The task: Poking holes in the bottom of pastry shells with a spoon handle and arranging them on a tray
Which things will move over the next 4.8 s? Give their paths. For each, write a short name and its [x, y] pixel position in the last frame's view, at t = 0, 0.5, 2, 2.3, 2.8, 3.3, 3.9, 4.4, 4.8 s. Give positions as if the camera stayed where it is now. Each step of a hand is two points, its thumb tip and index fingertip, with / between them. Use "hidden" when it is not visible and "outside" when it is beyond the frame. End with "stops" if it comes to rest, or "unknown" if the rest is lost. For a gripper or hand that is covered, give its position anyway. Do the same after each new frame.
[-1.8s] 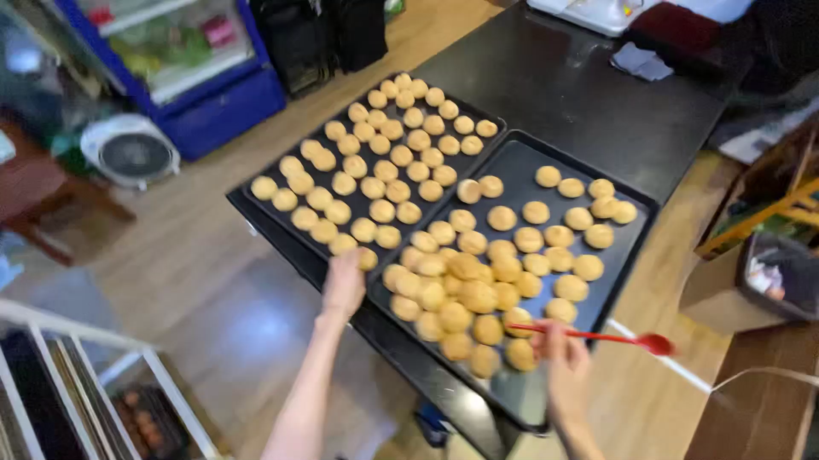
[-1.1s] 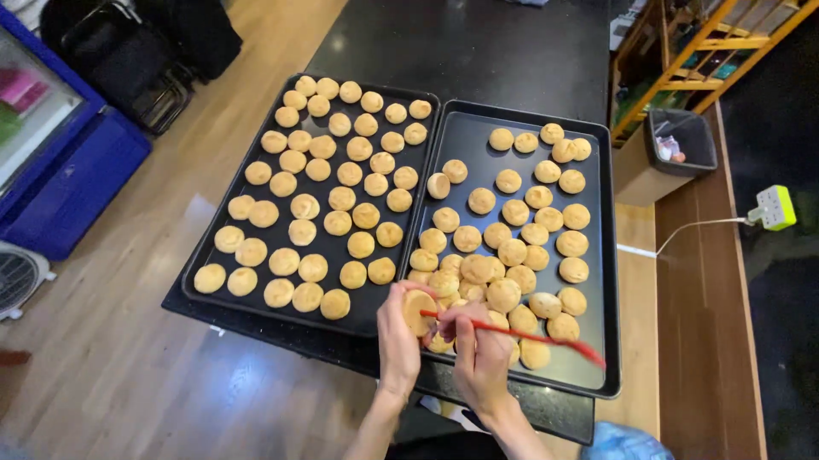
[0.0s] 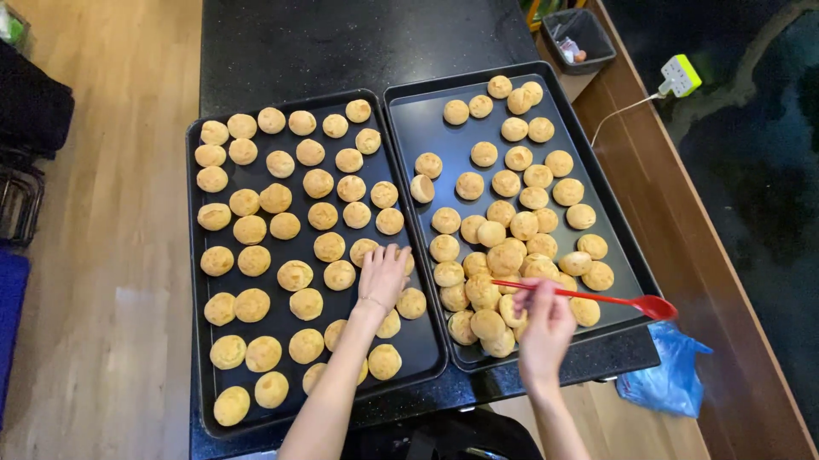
red long-handled spoon: [584, 295] [557, 340] [656, 275] [608, 314] [597, 335] [661, 256] [605, 288] [609, 304] [617, 271]
round pastry shell: [402, 262] [455, 292] [450, 180] stops
round pastry shell: [384, 194] [384, 194] [386, 190] [472, 283] [521, 291] [513, 188] [544, 186] stops
round pastry shell: [389, 221] [389, 221] [389, 221] [389, 221] [389, 221] [389, 221] [441, 271] [499, 312] [543, 310]
left hand: [408, 279]/[408, 248] [449, 272]/[473, 289] [405, 193]/[388, 179] [455, 253]/[495, 275] [520, 279]/[526, 274] [522, 185]/[493, 170] [443, 246]/[478, 261] [501, 284]/[531, 305] [560, 302]/[562, 294]
right hand: [546, 284]/[521, 284] [500, 312]/[481, 306] [613, 266]/[585, 268] [555, 294]/[523, 299] [550, 304]/[537, 300] [629, 245]/[602, 246] [554, 274]/[527, 279] [557, 303]/[527, 312] [591, 280]/[571, 300]

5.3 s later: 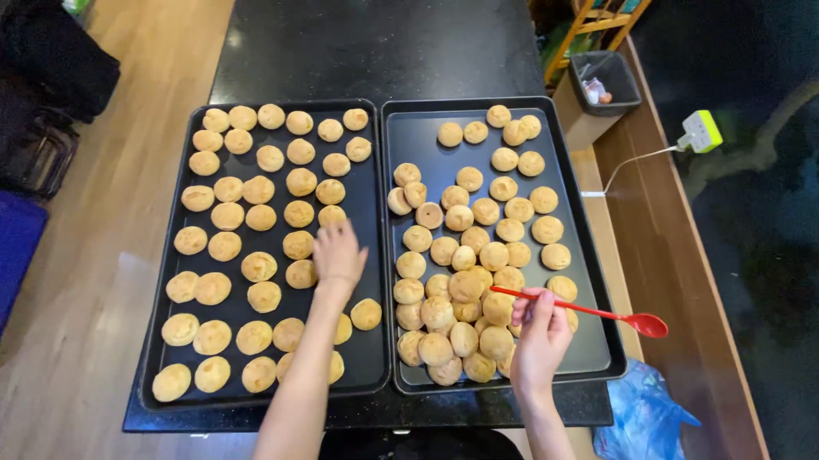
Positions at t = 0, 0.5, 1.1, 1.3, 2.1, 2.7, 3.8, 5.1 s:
red long-handled spoon: [578, 308] [482, 338] [517, 376] [542, 329] [513, 298] [469, 334] [574, 304] [548, 360]
round pastry shell: [354, 275] [392, 300] [424, 325] [453, 342] [436, 211] hidden hidden hidden
round pastry shell: [332, 293] [332, 293] [332, 293] [332, 293] [332, 290] [394, 326] hidden hidden
round pastry shell: [366, 314] [366, 314] [366, 314] [366, 314] [366, 314] [366, 314] hidden [459, 331]
left hand: [367, 249]/[345, 222] [373, 269]/[411, 294] [442, 327]/[448, 316] [477, 353]/[476, 323] [346, 297]/[326, 286] [389, 294]/[406, 318] [380, 290]/[391, 268] [471, 326]/[480, 330]
right hand: [550, 295]/[523, 294] [430, 313]/[410, 312] [472, 347]/[452, 342] [506, 332]/[482, 341] [473, 290]/[449, 292] [418, 324]/[406, 326] [548, 295]/[520, 297] [514, 345]/[490, 334]

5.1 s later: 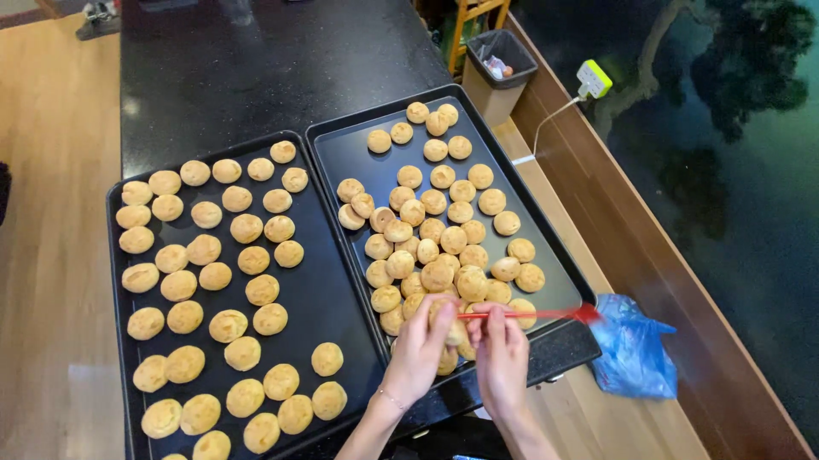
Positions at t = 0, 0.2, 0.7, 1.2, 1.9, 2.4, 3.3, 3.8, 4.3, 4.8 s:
red long-handled spoon: [527, 314] [547, 273] [558, 261] [446, 333] [533, 388] [572, 269] [457, 377] [521, 337] [571, 283] [534, 248]
round pastry shell: [443, 317] [482, 294] hidden hidden hidden hidden hidden hidden hidden hidden
round pastry shell: [326, 359] [326, 359] [342, 353] [360, 345] [449, 321] hidden hidden hidden hidden hidden
round pastry shell: [270, 319] [270, 319] [270, 319] [270, 319] [270, 319] [270, 319] [368, 330] [423, 327] [479, 259] hidden
left hand: [451, 307]/[461, 309] [497, 288]/[499, 285] [341, 310]/[320, 296] [332, 322]/[374, 336] [472, 326]/[465, 302] [425, 231]/[403, 211] [344, 309]/[384, 316] [419, 312]/[443, 300] [501, 266]/[483, 243] [279, 284]/[246, 271]
right hand: [495, 312]/[472, 310] [523, 275]/[510, 294] [532, 254]/[514, 263] [398, 339]/[381, 351] [485, 341]/[475, 335] [543, 264]/[521, 268] [396, 354]/[377, 361] [470, 324]/[449, 319] [546, 272]/[526, 270] [505, 248]/[483, 255]

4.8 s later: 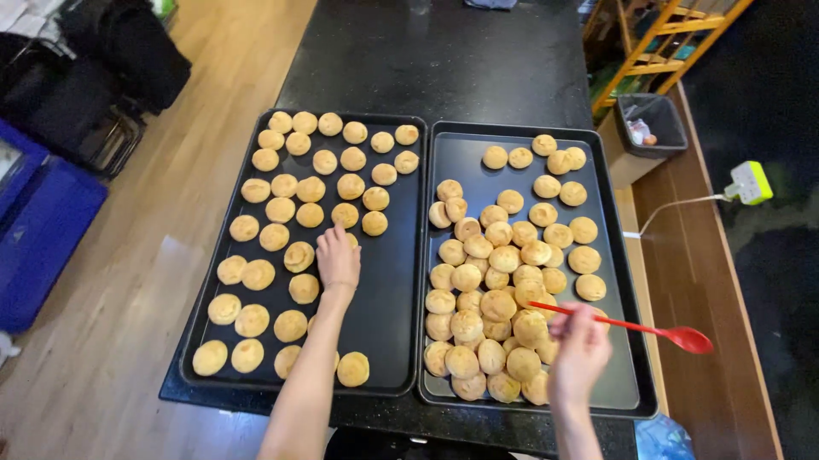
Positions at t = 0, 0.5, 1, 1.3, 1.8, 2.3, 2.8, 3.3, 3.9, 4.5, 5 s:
red long-handled spoon: [621, 323] [492, 344] [509, 400] [569, 339] [653, 335] [532, 322] [483, 364] [582, 389] [632, 326] [544, 328] [486, 365]
round pastry shell: [347, 241] [418, 304] [460, 321] [491, 314] [488, 204] [486, 134] stops
round pastry shell: [374, 222] [374, 222] [374, 222] [374, 222] [374, 222] [417, 269] [434, 307] [500, 305] [481, 205] [469, 144] [469, 144]
round pastry shell: [344, 216] [344, 216] [344, 216] [344, 216] [344, 216] [344, 216] [344, 216] [344, 216] [344, 216] [394, 247] [432, 329]
left hand: [359, 247]/[339, 224] [401, 268]/[431, 302] [457, 310]/[465, 300] [503, 306]/[513, 305] [416, 208]/[414, 188] [400, 242]/[430, 259] [419, 275]/[444, 304] [518, 300]/[523, 290] [500, 192]/[477, 173] [379, 226]/[403, 234] [424, 299]/[445, 324]
right hand: [589, 309]/[562, 307] [447, 318]/[427, 317] [478, 344]/[469, 334] [548, 328]/[521, 329] [613, 402]/[607, 372] [488, 302]/[464, 296] [440, 324]/[430, 319] [542, 334]/[529, 324] [605, 311]/[579, 302] [504, 310]/[479, 306] [436, 333]/[430, 330]

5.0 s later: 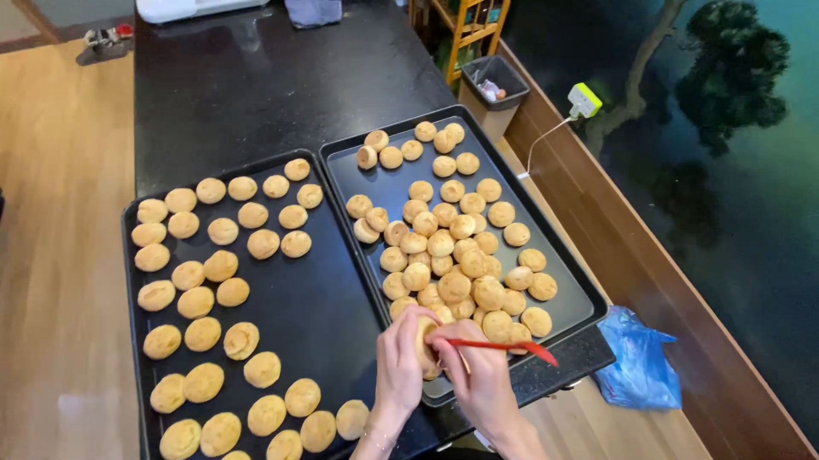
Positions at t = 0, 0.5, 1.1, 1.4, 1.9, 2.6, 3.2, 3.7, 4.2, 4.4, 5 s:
red long-handled spoon: [493, 345] [594, 283] [599, 262] [504, 298] [507, 397] [623, 287] [559, 253] [466, 348] [544, 359] [566, 298] [569, 260]
round pastry shell: [426, 339] [537, 319] hidden hidden hidden hidden hidden hidden hidden hidden hidden
round pastry shell: [302, 397] [302, 397] [302, 388] [302, 383] [426, 357] [399, 232] [385, 167] stops
round pastry shell: [262, 369] [262, 369] [262, 369] [262, 369] [262, 369] [262, 369] [262, 369] [361, 346] [438, 332] [487, 317] hidden
round pastry shell: [266, 415] [266, 415] [266, 415] [266, 415] [266, 415] [266, 415] [266, 415] [266, 415] [266, 415] [266, 415] [307, 388]
left hand: [409, 316]/[438, 328] [538, 303]/[546, 309] [350, 336]/[331, 325] [323, 374]/[297, 361] [404, 333]/[436, 344] [509, 240]/[510, 248] [288, 341]/[234, 358] [331, 329]/[372, 336] [449, 332]/[447, 315] [504, 318]/[504, 301] [303, 358]/[276, 340]
right hand: [438, 341]/[430, 341] [572, 296]/[554, 313] [567, 263]/[549, 272] [470, 306]/[450, 324] [445, 371]/[430, 364] [603, 284]/[578, 285] [530, 256]/[512, 265] [407, 345]/[386, 353] [485, 335]/[465, 339] [540, 296]/[515, 309] [544, 261]/[525, 269]

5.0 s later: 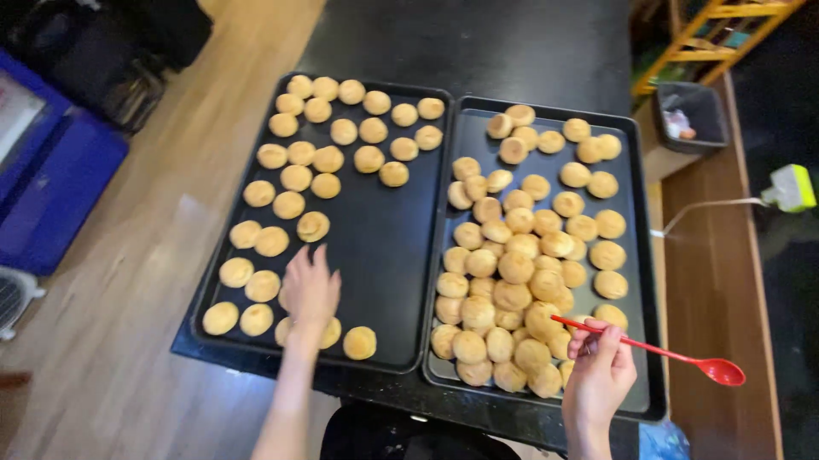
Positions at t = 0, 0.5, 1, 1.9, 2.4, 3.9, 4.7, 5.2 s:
red long-handled spoon: [646, 346] [464, 347] [551, 403] [483, 338] [449, 306] [646, 282] [509, 378] [611, 375]
round pastry shell: [330, 296] [382, 297] [476, 328] hidden hidden hidden hidden hidden
round pastry shell: [328, 332] [328, 332] [328, 332] [326, 324] [367, 304] hidden hidden hidden
round pastry shell: [312, 226] [312, 226] [312, 226] [312, 226] [312, 226] [312, 226] [431, 317] [498, 335]
left hand: [343, 273]/[332, 245] [360, 267]/[395, 286] [474, 303]/[489, 319] [341, 338]/[333, 306] [353, 278]/[382, 291] [420, 202]/[414, 183] [434, 285]/[452, 312] [522, 337]/[530, 329]
right hand: [616, 329]/[589, 324] [409, 315]/[388, 314] [514, 353]/[492, 341] [752, 335]/[757, 330] [411, 294]/[390, 298] [622, 271]/[598, 273] [458, 333]/[438, 322] [549, 350]/[524, 348]

